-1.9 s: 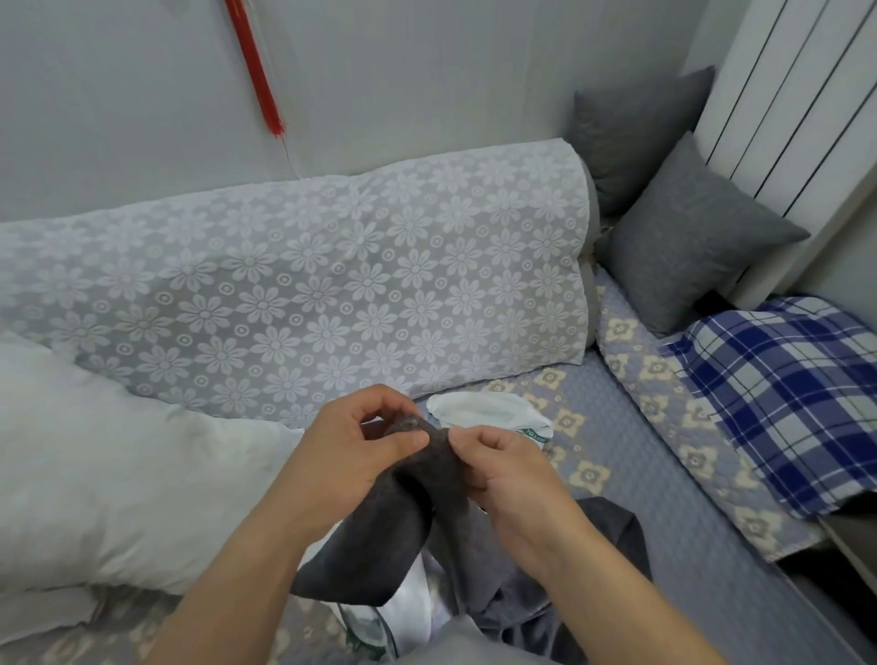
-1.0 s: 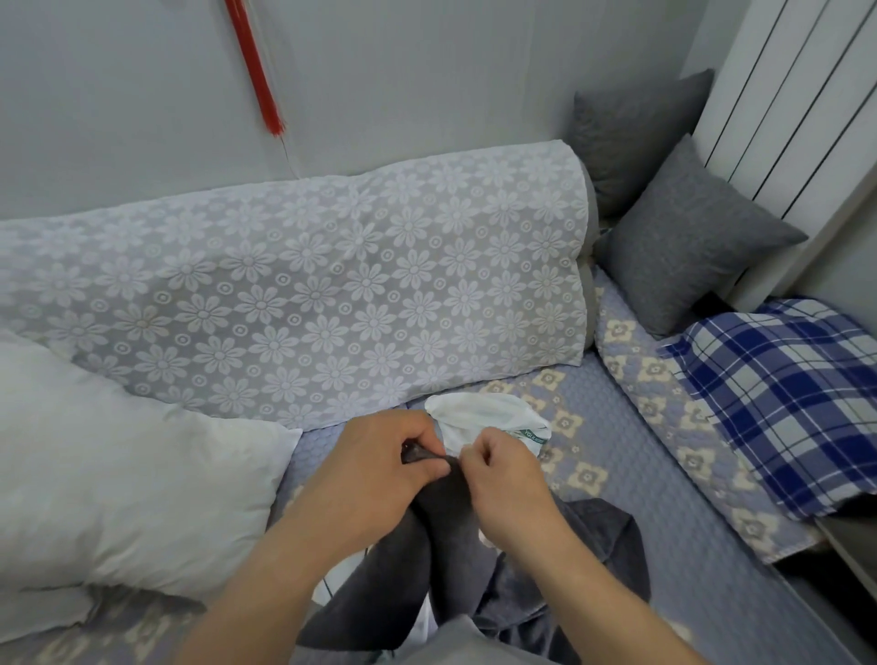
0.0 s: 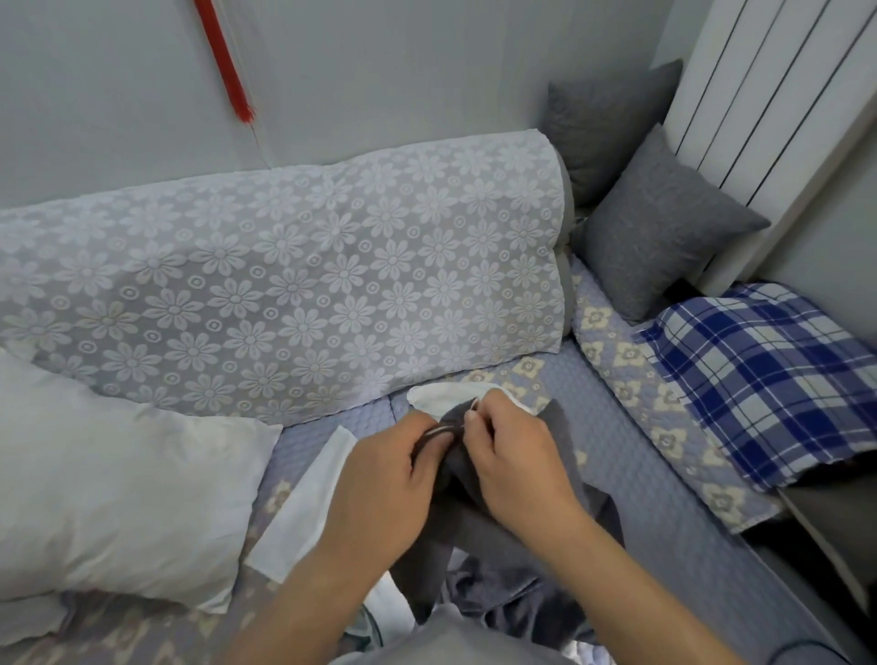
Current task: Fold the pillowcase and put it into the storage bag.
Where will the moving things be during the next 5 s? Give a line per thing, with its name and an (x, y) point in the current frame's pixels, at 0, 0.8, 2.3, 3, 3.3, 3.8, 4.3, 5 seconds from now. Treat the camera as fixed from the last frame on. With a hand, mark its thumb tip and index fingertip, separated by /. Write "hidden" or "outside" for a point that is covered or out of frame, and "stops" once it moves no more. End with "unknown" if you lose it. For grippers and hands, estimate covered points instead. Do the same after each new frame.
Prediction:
dark gray pillowcase: (452, 510) (392, 491) (447, 484) (477, 378) (502, 455) (505, 556) (489, 549) (456, 584)
white coarse-mesh bag with green zipper: (308, 521) (308, 521) (308, 521) (308, 521) (308, 521) (308, 521) (308, 521) (334, 491)
left hand: (442, 429)/(437, 451) (343, 450)/(337, 451) (415, 436)/(400, 424) (371, 352)/(379, 345) (411, 509)/(417, 503) (435, 545)/(435, 547) (449, 554)/(445, 544) (309, 557)/(297, 567)
right hand: (469, 407)/(483, 435) (585, 394)/(586, 420) (509, 433)/(501, 402) (582, 349)/(569, 307) (612, 539)/(594, 532) (567, 560)/(574, 559) (512, 526)/(524, 531) (468, 556)/(479, 573)

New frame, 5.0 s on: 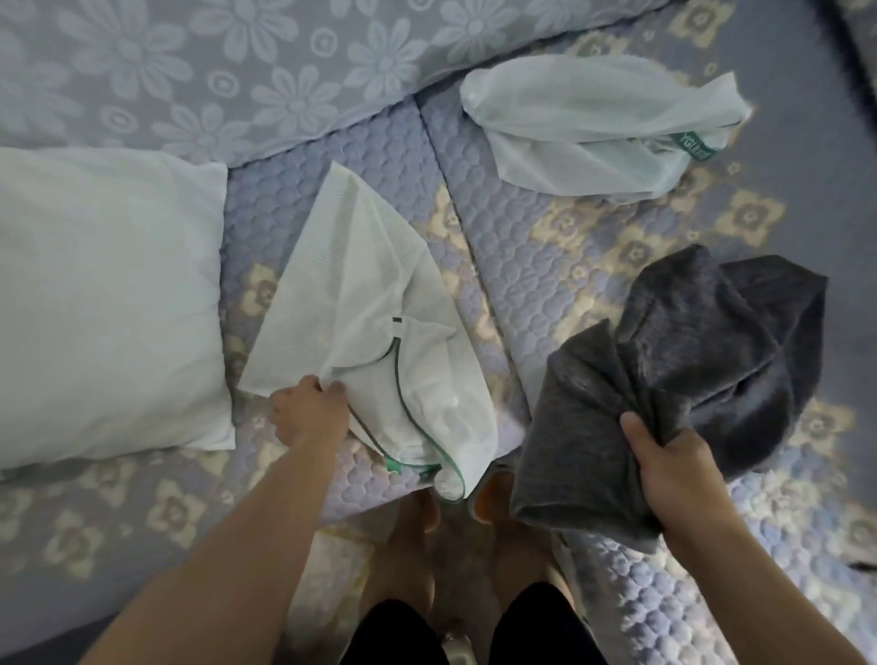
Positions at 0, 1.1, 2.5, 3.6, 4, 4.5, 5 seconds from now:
dark gray pillowcase: (592, 439) (421, 404) (390, 404) hidden hidden hidden hidden
dark gray pillowcase: (733, 350) (733, 350) (733, 350) (733, 350) (733, 350) (707, 375) outside
white coarse-mesh bag with green zipper: (370, 336) (391, 328) (399, 372) (327, 147) (398, 333) stops
left hand: (333, 383)/(317, 394) (389, 391)/(399, 355) (357, 383)/(399, 368) (15, 190)/(18, 157) (291, 507)/(282, 489) (461, 465)/(471, 465) outside
right hand: (622, 405)/(626, 419) (423, 367)/(430, 342) (374, 417)/(436, 346) (636, 176)/(595, 118) (559, 481)/(546, 469) (703, 477)/(696, 459) unknown

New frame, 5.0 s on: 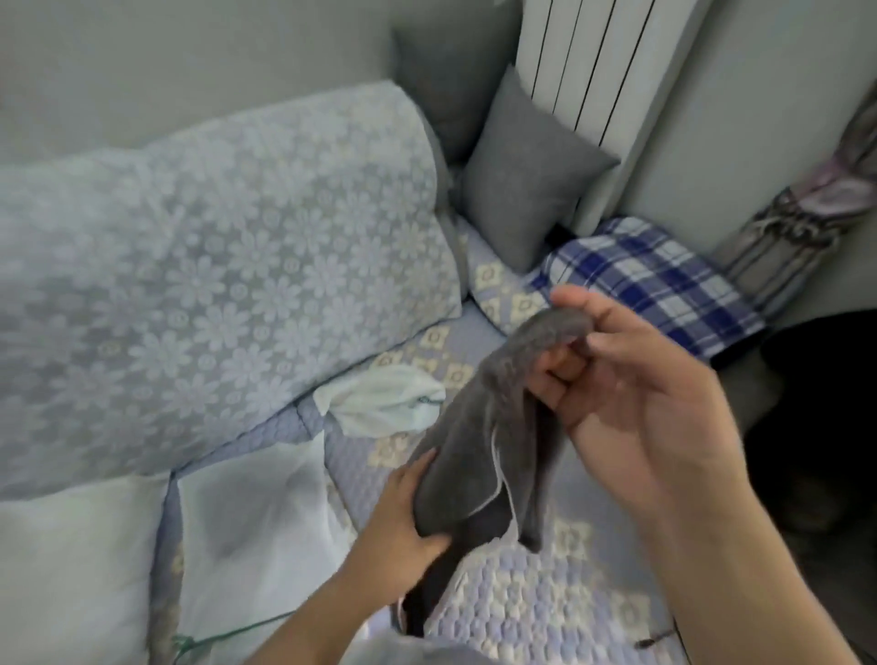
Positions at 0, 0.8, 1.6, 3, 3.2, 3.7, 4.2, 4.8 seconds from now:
dark gray pillowcase: (486, 446) (476, 391) outside (322, 614) (305, 579) (335, 588) (347, 591) (347, 534)
left hand: (463, 528)/(444, 454) (249, 517)/(263, 512) (291, 550)/(270, 509) (296, 489)/(300, 513) (221, 488)/(229, 515) (359, 528)/(345, 470) (284, 510)/(288, 515) (134, 520)/(144, 536)
right hand: (583, 337)/(556, 293) (626, 163)/(614, 192) (293, 543)/(286, 526) (367, 455)/(386, 483) (405, 442)/(417, 467) (316, 458)/(348, 494) (418, 445)/(428, 474) (514, 370)/(529, 403)

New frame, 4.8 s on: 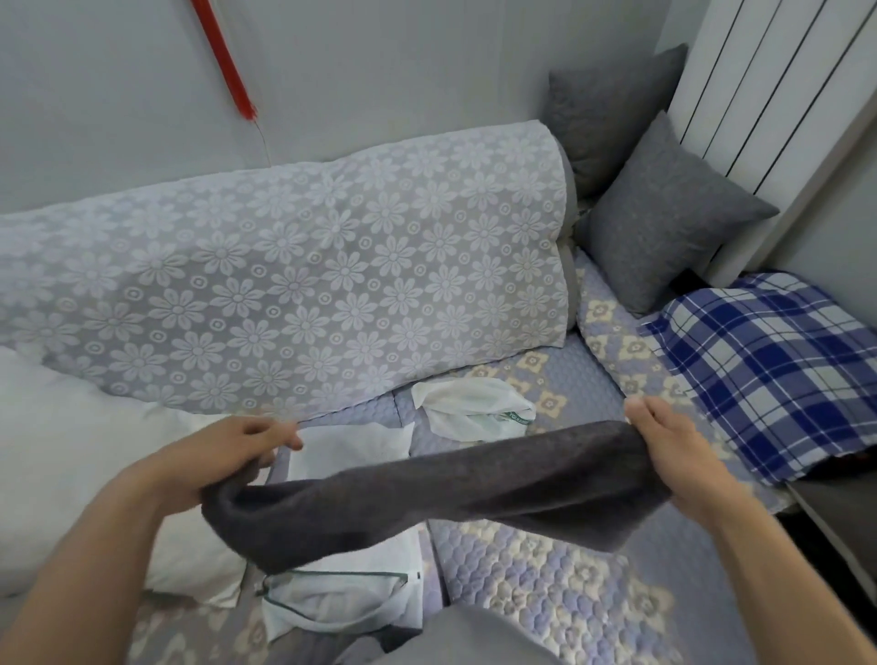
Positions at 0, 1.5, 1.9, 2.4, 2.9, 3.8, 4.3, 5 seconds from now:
dark gray pillowcase: (445, 491) (444, 479) (461, 558) (465, 514) (435, 574) (283, 633) (346, 498) (356, 507)
white coarse-mesh bag with green zipper: (349, 548) (349, 548) (349, 548) (349, 548) (349, 548) (300, 477) (299, 484) (322, 497)
left hand: (309, 423)/(302, 445) (341, 450)/(403, 485) (393, 547)/(392, 474) (439, 463)/(453, 484) (383, 538)/(394, 542) (313, 515)/(316, 512) (280, 547)/(295, 521) (291, 583)/(289, 596)
right hand: (620, 395)/(628, 432) (510, 452)/(502, 462) (546, 556)/(550, 551) (491, 453)/(503, 448) (462, 570)/(460, 544) (314, 615)/(308, 594) (339, 537)/(340, 531) (408, 561)/(410, 558)

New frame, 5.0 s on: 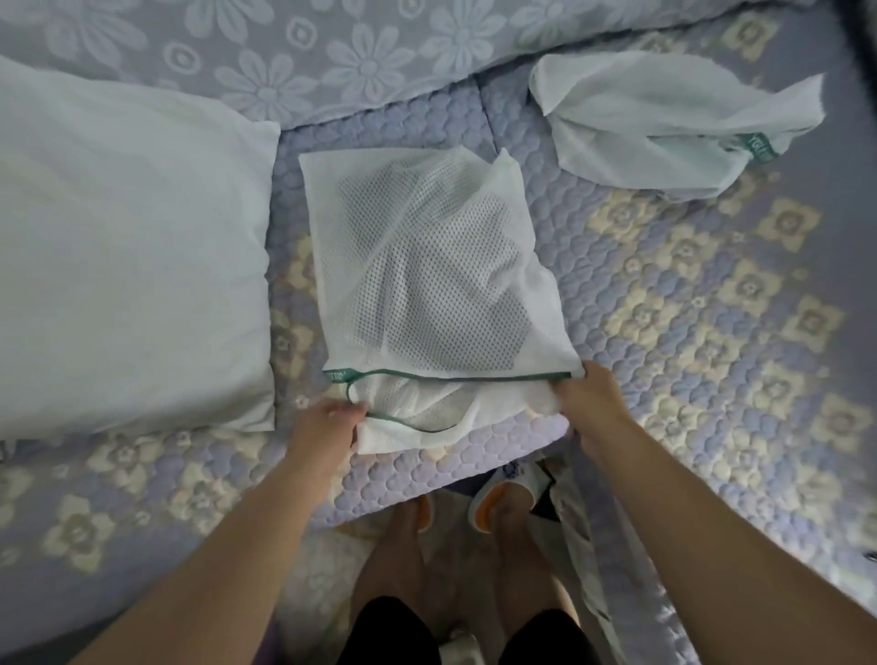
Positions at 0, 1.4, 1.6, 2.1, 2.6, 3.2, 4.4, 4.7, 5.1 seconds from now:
white coarse-mesh bag with green zipper: (436, 295) hidden hidden hidden hidden hidden hidden outside outside
white fine-mesh bag with green label: (671, 121) (671, 121) (671, 121) (671, 121) (671, 121) (671, 121) (671, 121) (671, 121) (679, 104)
left hand: (360, 403)/(361, 420) (568, 562)/(608, 570) unknown
right hand: (556, 382)/(551, 376) (549, 516)/(504, 491) unknown

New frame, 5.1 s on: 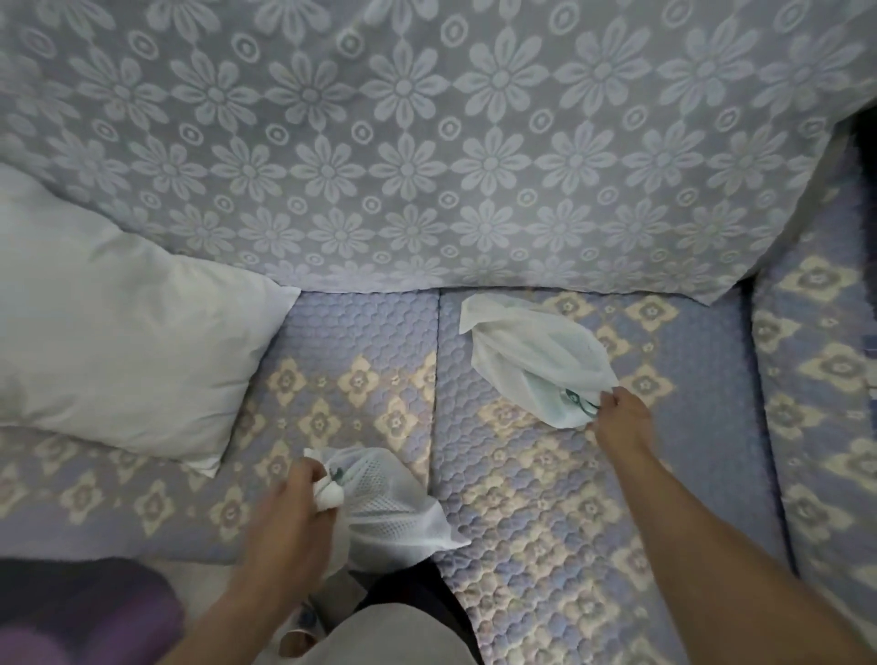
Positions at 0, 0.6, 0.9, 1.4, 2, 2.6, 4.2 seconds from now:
white coarse-mesh bag with green zipper: (381, 510) (348, 574) outside outside outside outside outside
white fine-mesh bag with green label: (539, 359) (492, 538) (410, 568) (212, 494) outside outside outside
left hand: (323, 502)/(324, 495) (402, 465)/(378, 377) (293, 642)/(289, 616) outside outside outside outside
right hand: (615, 395)/(608, 402) (442, 507)/(438, 537) (148, 628)/(171, 664) outside outside outside outside

